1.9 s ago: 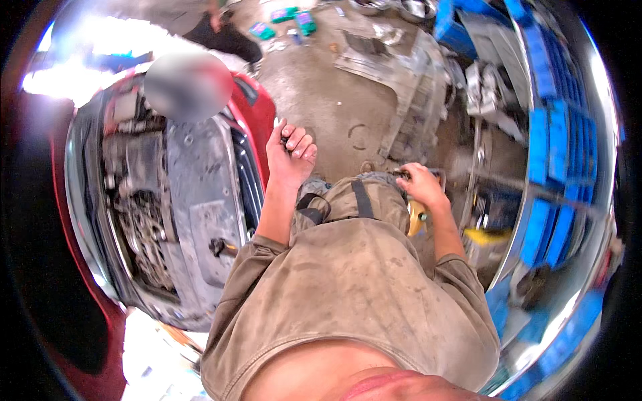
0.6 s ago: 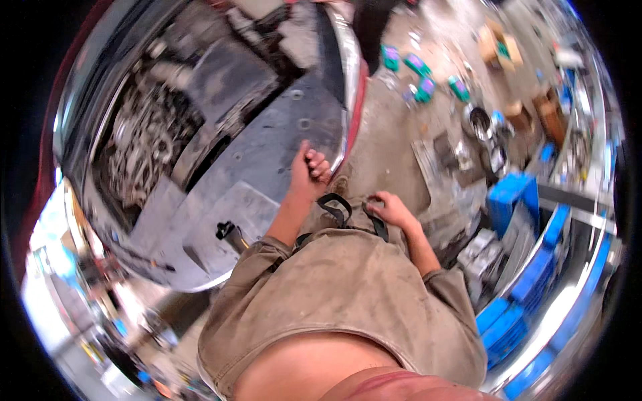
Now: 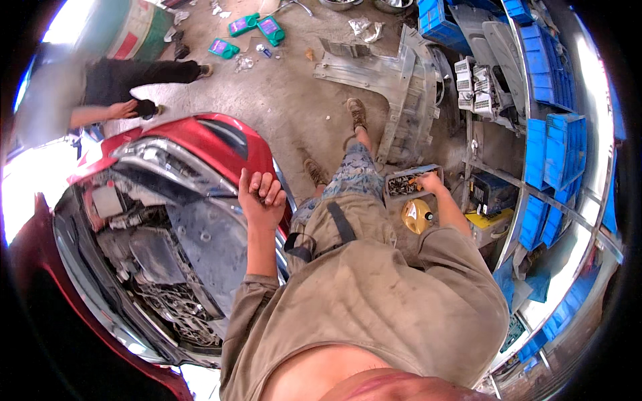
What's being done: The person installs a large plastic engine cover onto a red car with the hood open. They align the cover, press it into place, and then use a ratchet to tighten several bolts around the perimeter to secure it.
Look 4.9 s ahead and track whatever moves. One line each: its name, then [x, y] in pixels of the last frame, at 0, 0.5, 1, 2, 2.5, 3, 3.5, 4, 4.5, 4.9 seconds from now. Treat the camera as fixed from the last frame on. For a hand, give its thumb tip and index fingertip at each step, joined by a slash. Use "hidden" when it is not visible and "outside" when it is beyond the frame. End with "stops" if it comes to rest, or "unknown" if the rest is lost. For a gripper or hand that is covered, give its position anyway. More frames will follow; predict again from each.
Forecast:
large gray plastic engine cover with square cutout: [473, 30] [473, 30] [473, 30] [473, 30] [477, 39] [473, 64] [468, 86] [478, 67] [493, 32] [452, 9]
curved ribbed gray plastic panel: [505, 55] [505, 55] [505, 55] [511, 54] [516, 50] [525, 56] [533, 55] [547, 61] stops
left hand: [243, 169]/[254, 190] [315, 70]/[325, 85] [362, 25]/[367, 40] [469, 47]/[465, 52] [484, 72]/[479, 74] [475, 115]/[471, 118] [460, 146]/[459, 151] [452, 92]/[447, 95] [482, 9]/[475, 3] [445, 7]/[439, 12]
right hand: [416, 179]/[419, 179] [400, 87]/[401, 89] [405, 133]/[403, 137] [516, 98]/[511, 95] [521, 105]/[518, 103] [520, 101]/[517, 98] [514, 86]/[509, 83] [504, 121]/[495, 131] [516, 110]/[499, 112] [497, 87]/[479, 92]

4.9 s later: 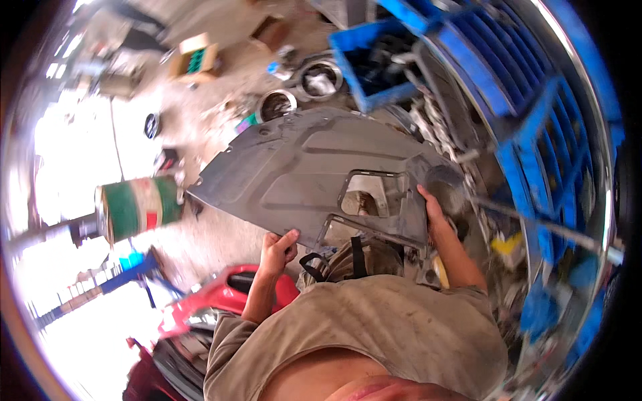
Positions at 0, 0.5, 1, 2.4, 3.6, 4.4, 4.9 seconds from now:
large gray plastic engine cover with square cutout: [326, 170] [201, 265] [212, 326] [226, 395] outside [177, 390] [171, 378]
left hand: [294, 229]/[289, 246] [276, 330]/[267, 323] [287, 360]/[295, 361] [306, 400]/[312, 399] outside outside outside
right hand: [419, 185]/[411, 191] [286, 171]/[283, 183] [205, 258]/[201, 246] [201, 352]/[197, 345] outside [150, 371]/[128, 363] [165, 337]/[157, 328]

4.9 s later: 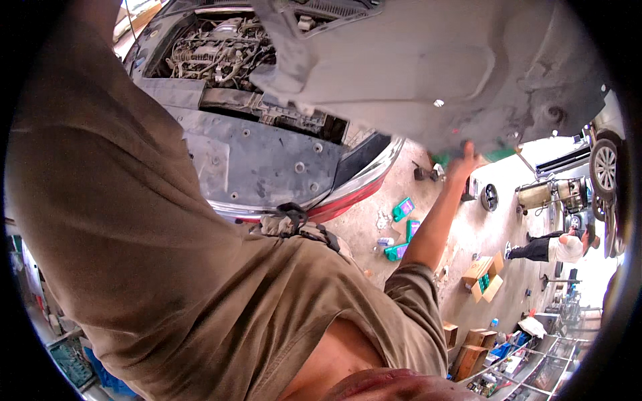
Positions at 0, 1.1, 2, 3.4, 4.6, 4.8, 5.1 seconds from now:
large gray plastic engine cover with square cutout: [441, 60] [306, 87] [307, 89] [334, 87] [320, 90] [322, 96] [322, 99]
left hand: outside [224, 144]/[227, 144] [246, 128]/[242, 135] [266, 103]/[262, 114] [296, 144]/[297, 142] stops
right hand: [463, 139]/[472, 135] [357, 127]/[346, 125] [367, 123]/[359, 126] [381, 128]/[386, 112] [363, 127]/[362, 118] [364, 128]/[363, 123] [363, 130]/[359, 129]

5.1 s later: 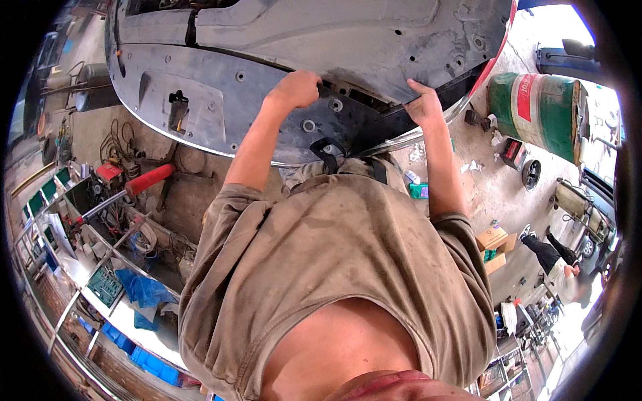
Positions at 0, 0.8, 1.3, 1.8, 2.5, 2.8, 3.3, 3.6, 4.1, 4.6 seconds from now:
large gray plastic engine cover with square cutout: [356, 28] [361, 14] outside outside outside outside outside outside outside outside
narrow gray plastic engine side cover: [152, 28] [152, 28] [152, 28] [152, 28] [152, 28] [152, 28] [161, 15] [160, 20] [155, 19] [129, 8]
left hand: [311, 89]/[318, 85] [317, 93]/[317, 91] [326, 96]/[325, 98] [338, 102]/[336, 106] [310, 96]/[310, 99] [190, 2]/outside [202, 12]/[194, 10] [209, 13]/[204, 12] [208, 2]/[202, 6] outside
right hand: [408, 83]/[405, 76] [406, 98]/[401, 119] [236, 8]/outside [212, 25]/[232, 11] [208, 18]/[232, 9] [208, 16]/[229, 10] [204, 28]/[227, 14] stops

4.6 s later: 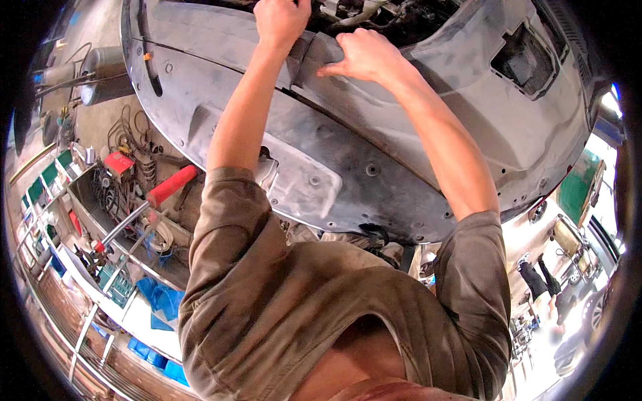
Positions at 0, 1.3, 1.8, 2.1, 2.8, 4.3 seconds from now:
large gray plastic engine cover with square cutout: [487, 120] [475, 120] [464, 125] [467, 128] [470, 125] [469, 118]
narrow gray plastic engine side cover: [226, 35] [247, 35] [243, 29] [241, 31] [246, 32] [226, 39]
left hand: outside outside [301, 60]/[294, 28] [295, 67]/[289, 28] [296, 53]/[294, 31] outside
right hand: [322, 78]/[353, 54] [326, 84]/[345, 63] [329, 88]/[340, 69] [327, 86]/[338, 65] [327, 87]/[337, 68] [328, 76]/[350, 60]

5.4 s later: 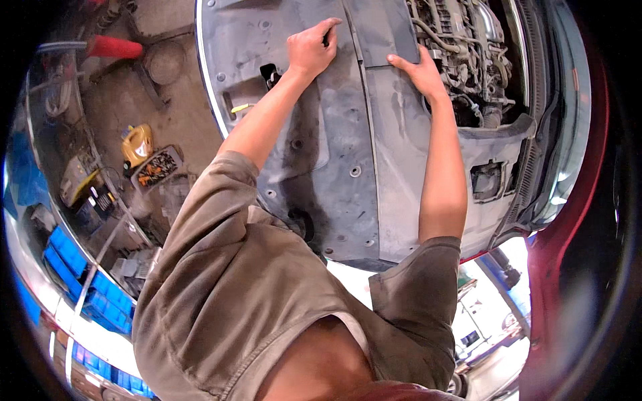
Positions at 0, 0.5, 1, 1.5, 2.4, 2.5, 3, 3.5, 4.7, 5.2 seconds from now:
large gray plastic engine cover with square cutout: [456, 185] [457, 182] [452, 183] [450, 188] [431, 170] [431, 170] [431, 170] [431, 170] [396, 170] [386, 168]
narrow gray plastic engine side cover: [381, 22] [381, 22] [381, 22] [381, 22] outside outside [389, 0] [381, 12] [378, 24] hidden
handful of small black fastener clips: [327, 39] [328, 44] [340, 45] [336, 43] [328, 40] [327, 41] hidden hidden hidden hidden
left hand: [332, 29]/[338, 22] [330, 33]/[337, 26] [346, 37]/[351, 31] [349, 44]/[366, 37] [336, 33]/[349, 28] [336, 35]/[347, 29] [438, 14]/[433, 8] [414, 19]/[409, 14] [447, 29]/[429, 11] unknown
right hand: [388, 54]/[404, 45] [382, 50]/[404, 43] [405, 65]/[416, 85] [396, 62]/[410, 76] [399, 46]/[386, 36] [400, 48]/[385, 38] [401, 43]/[398, 39] [399, 48]/[396, 38] [411, 99]/[420, 98] [414, 103]/[418, 104]

